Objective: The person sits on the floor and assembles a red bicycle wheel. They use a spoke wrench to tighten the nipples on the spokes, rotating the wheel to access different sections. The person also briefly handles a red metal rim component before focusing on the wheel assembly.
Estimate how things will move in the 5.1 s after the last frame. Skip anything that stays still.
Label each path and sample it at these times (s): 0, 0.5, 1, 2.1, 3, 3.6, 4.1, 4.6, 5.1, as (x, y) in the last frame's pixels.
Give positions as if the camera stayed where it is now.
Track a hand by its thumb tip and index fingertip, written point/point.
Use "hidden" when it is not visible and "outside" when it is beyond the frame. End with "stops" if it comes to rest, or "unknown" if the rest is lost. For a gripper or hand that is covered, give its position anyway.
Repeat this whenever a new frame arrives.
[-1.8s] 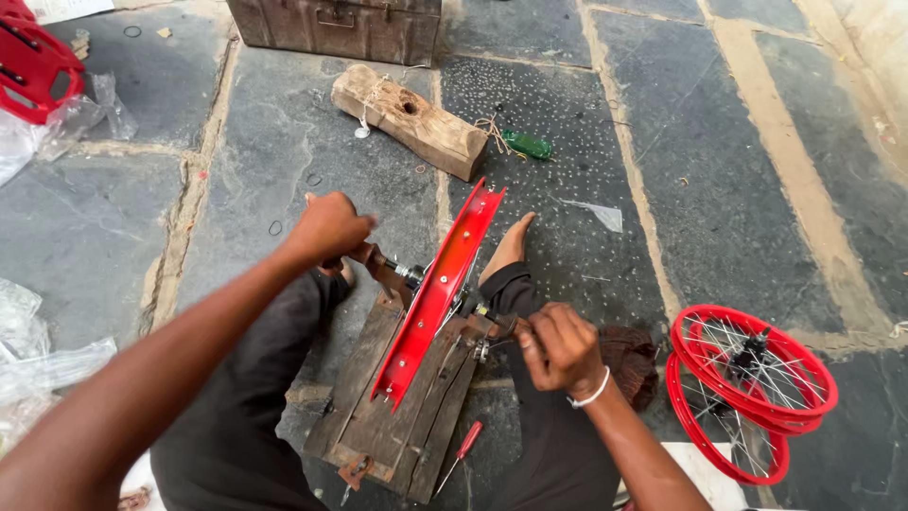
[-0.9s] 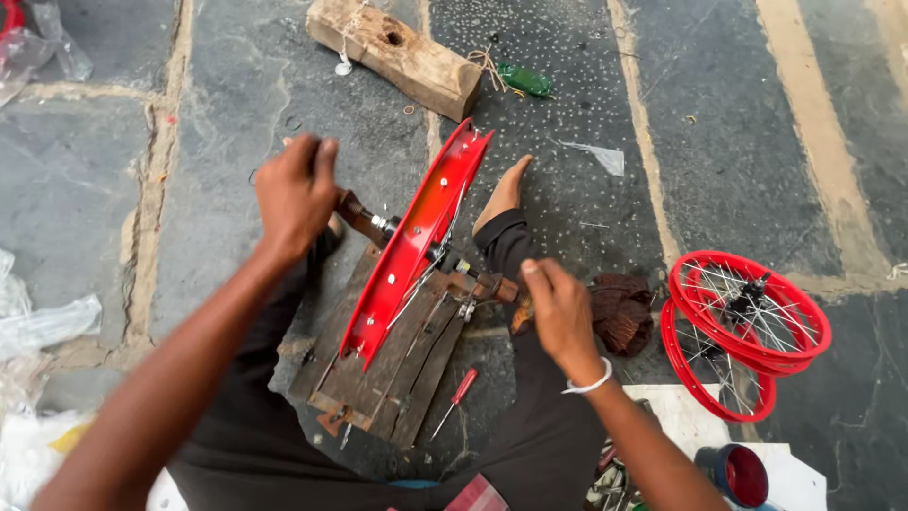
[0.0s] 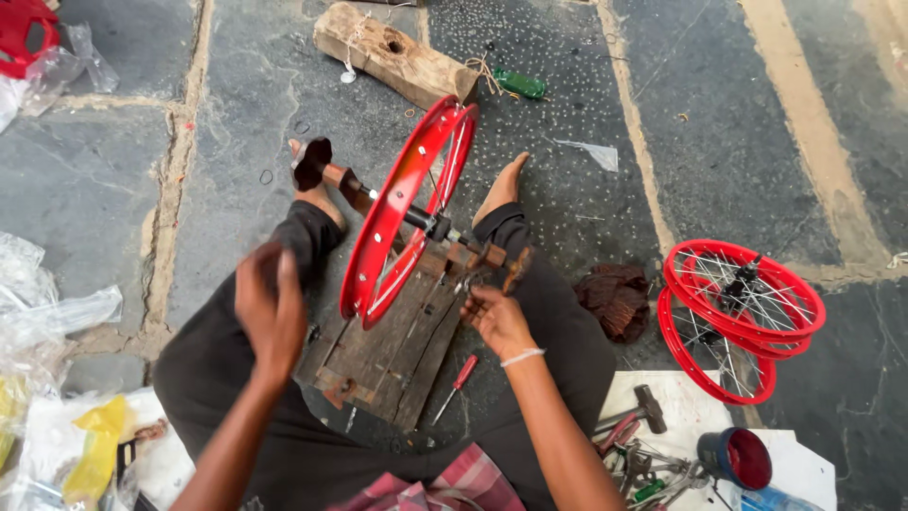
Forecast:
red spoked bicycle wheel: (411, 213) (399, 188) (416, 198) (413, 189) (411, 184) (416, 180) (413, 169) (428, 156) (428, 156)
round metal spoke wrench: (470, 285) (449, 263) (400, 212) (407, 201) (395, 221) (398, 215) (400, 185) (512, 195) (505, 207)
left hand: (288, 257)/(276, 246) (344, 277)/(339, 276) (364, 244)/(356, 251) (360, 230)/(360, 233) (345, 241)/(341, 234) (352, 231)/(348, 224) (354, 222)/(354, 220) (348, 138)/(355, 148) (364, 159)/(349, 181)
right hand: (478, 290)/(477, 289) (509, 265)/(502, 264) (408, 256)/(431, 231) (397, 227)/(390, 201) (373, 263)/(369, 227) (373, 228)/(377, 205) (380, 225)/(396, 209) (509, 225)/(514, 231) (504, 262)/(523, 259)

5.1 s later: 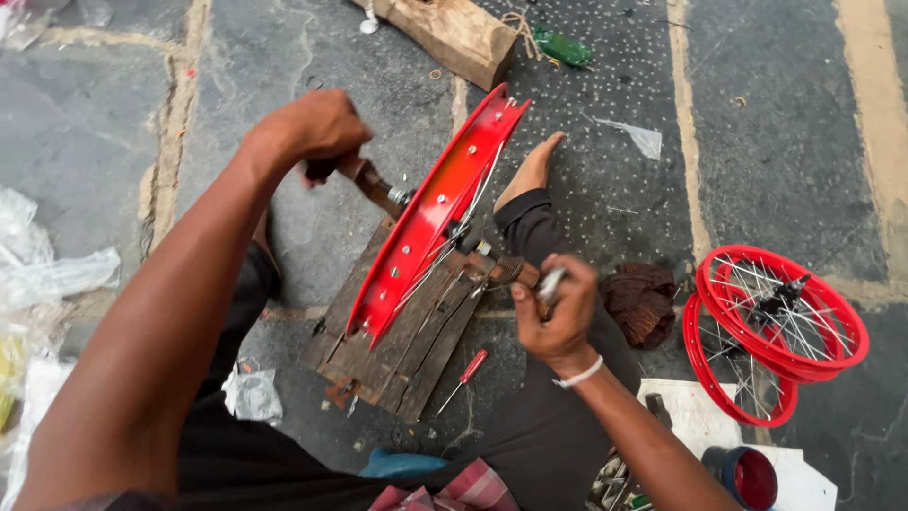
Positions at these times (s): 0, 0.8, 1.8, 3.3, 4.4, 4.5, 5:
red spoked bicycle wheel: (438, 217) (438, 217) (438, 217) (442, 292) (205, 203) (182, 219) (228, 272)
round metal spoke wrench: (550, 284) (565, 255) (617, 241) (462, 382) hidden hidden hidden
wheel truing stand with wooden base: (399, 326) (399, 326) (399, 326) (399, 326) (392, 301) (403, 267) (367, 171)
left hand: (356, 137)/(337, 164) (349, 139)/(352, 150) (349, 70)/(368, 110) (375, 294)/(397, 284) (128, 387)/(116, 399) (117, 399)/(112, 406) (59, 346)/(63, 345)
right hand: (526, 293)/(549, 289) (544, 262)/(548, 257) (588, 238)/(594, 242) (469, 372)/(466, 365) (434, 314)/(443, 332) (435, 283)/(451, 300) (599, 260)/(595, 257)

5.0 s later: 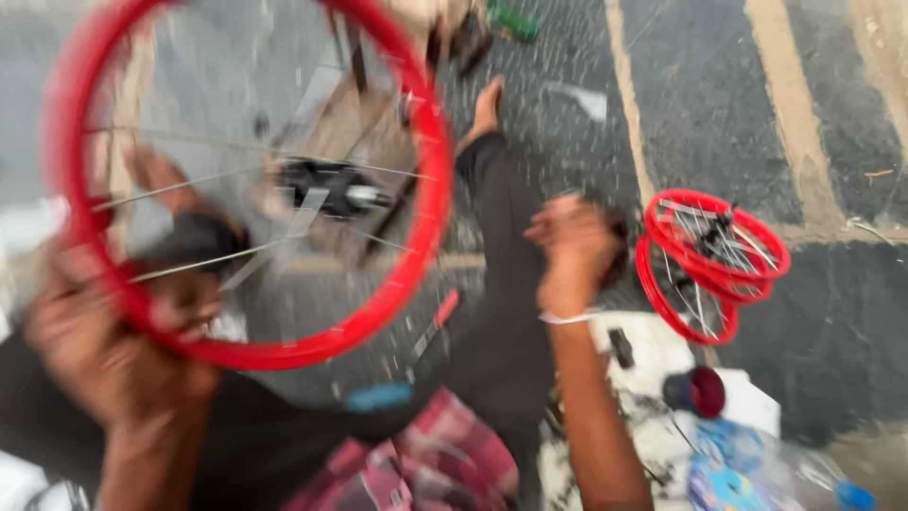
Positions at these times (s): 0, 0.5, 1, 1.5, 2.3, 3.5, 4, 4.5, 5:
red spoked bicycle wheel: (263, 177) (484, 380) (480, 349) (496, 373) (494, 363) (486, 355) (481, 356) (486, 366) (491, 360)
round metal spoke wrench: hidden (553, 376) (420, 416) (415, 411) (406, 417) (416, 399) (399, 406) (405, 382) (402, 378)
left hand: (115, 274)/(118, 274) (375, 376)/(391, 374) (376, 385)/(389, 364) (391, 390)/(409, 370) (396, 406)/(410, 382) (396, 396)/(408, 374) (377, 381)/(394, 373) (389, 379)/(394, 361) (385, 371)/(395, 370)
right hand: (559, 210)/(556, 210) (551, 393)/(550, 369) (416, 430)/(431, 406) (421, 423)/(417, 397) (411, 440)/(405, 420) (427, 410)/(416, 372) (400, 422)/(403, 402) (407, 391)/(408, 372) (411, 382)/(410, 364)

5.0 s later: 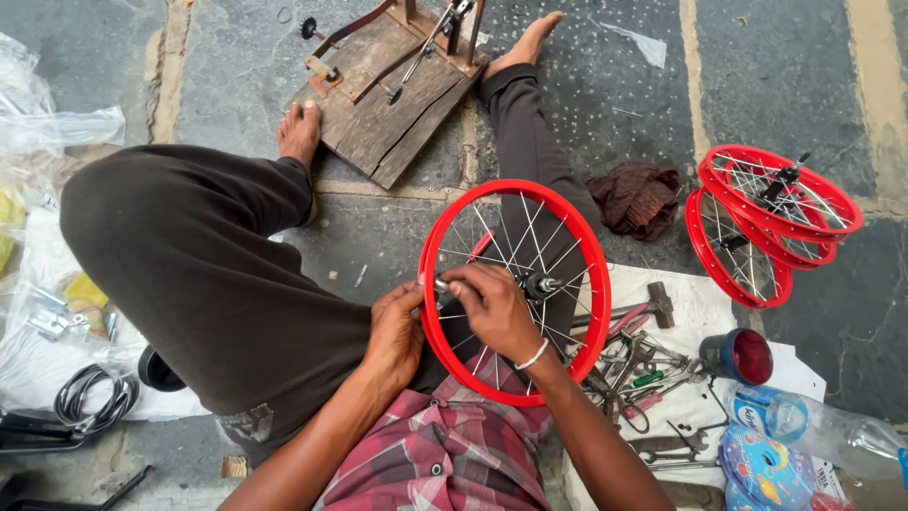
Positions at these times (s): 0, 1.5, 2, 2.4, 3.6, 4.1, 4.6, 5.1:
round metal spoke wrench: (441, 285) (454, 287) (456, 292) (473, 302) (448, 298) (464, 298) (450, 298) (454, 309)
left hand: (419, 283)/(427, 284) (431, 292)/(438, 285) (436, 247)/(447, 267) (423, 295)/(431, 307) (429, 298)/(439, 297) stops
right hand: (451, 289)/(450, 274) (454, 295)/(462, 271) (448, 302)/(455, 287) (464, 315)/(480, 297) (459, 306)/(449, 281) (456, 308)/(469, 285) (456, 309)/(455, 289) (464, 314)/(467, 298)

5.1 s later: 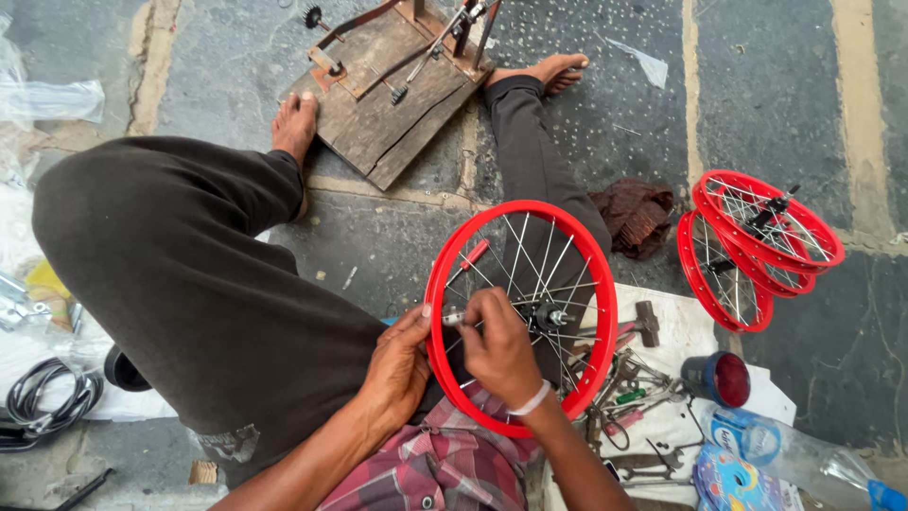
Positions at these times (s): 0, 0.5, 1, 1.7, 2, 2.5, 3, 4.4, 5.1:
red spoked bicycle wheel: (521, 317) (521, 317) (521, 316) (525, 310) (526, 311) (525, 309) (525, 313) (530, 302) (517, 286)
round metal spoke wrench: (454, 319) (453, 314) (454, 320) (454, 320) (457, 318) (457, 323) (454, 326) (462, 320) (445, 281)
left hand: (428, 310)/(441, 301) (425, 310)/(438, 301) (430, 275)/(438, 281) (427, 319)/(433, 312) (429, 316)/(441, 319) (428, 314)/(440, 317) (428, 318)/(440, 315) (434, 320)/(452, 319) (412, 276)/(429, 273)
right hand: (464, 325)/(467, 309) (455, 331)/(454, 303) (457, 330)/(458, 311) (459, 329)/(459, 309) (459, 331)/(463, 317) (460, 330)/(460, 310) (468, 329)/(459, 317) (460, 332)/(465, 292) (439, 297)/(436, 264)

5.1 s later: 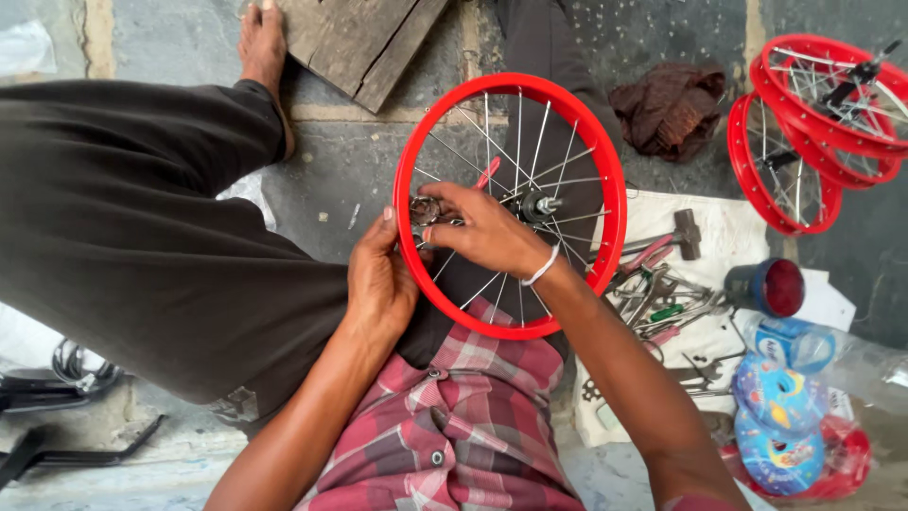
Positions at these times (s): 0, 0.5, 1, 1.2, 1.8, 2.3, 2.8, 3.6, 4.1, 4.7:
round metal spoke wrench: (424, 210) (422, 233) (424, 223) (421, 222) (422, 208) (465, 234) (427, 240) (427, 230) (430, 234) (418, 236)
left hand: (390, 207)/(410, 202) (401, 232)/(416, 221) (400, 228)/(412, 218) (401, 228)/(413, 225) (379, 167)/(415, 185) (394, 207)/(409, 222) (402, 237)/(407, 224) (410, 218)/(415, 217) (398, 227)/(413, 215) (394, 233)/(408, 217)
right hand: (419, 230)/(413, 191) (421, 245)/(421, 209) (425, 237)/(426, 211) (421, 231)/(430, 207) (421, 225)/(430, 212) (456, 253)/(471, 231) (435, 249)/(437, 225) (434, 232)/(435, 216) (440, 241)/(429, 209) (433, 254)/(423, 230)

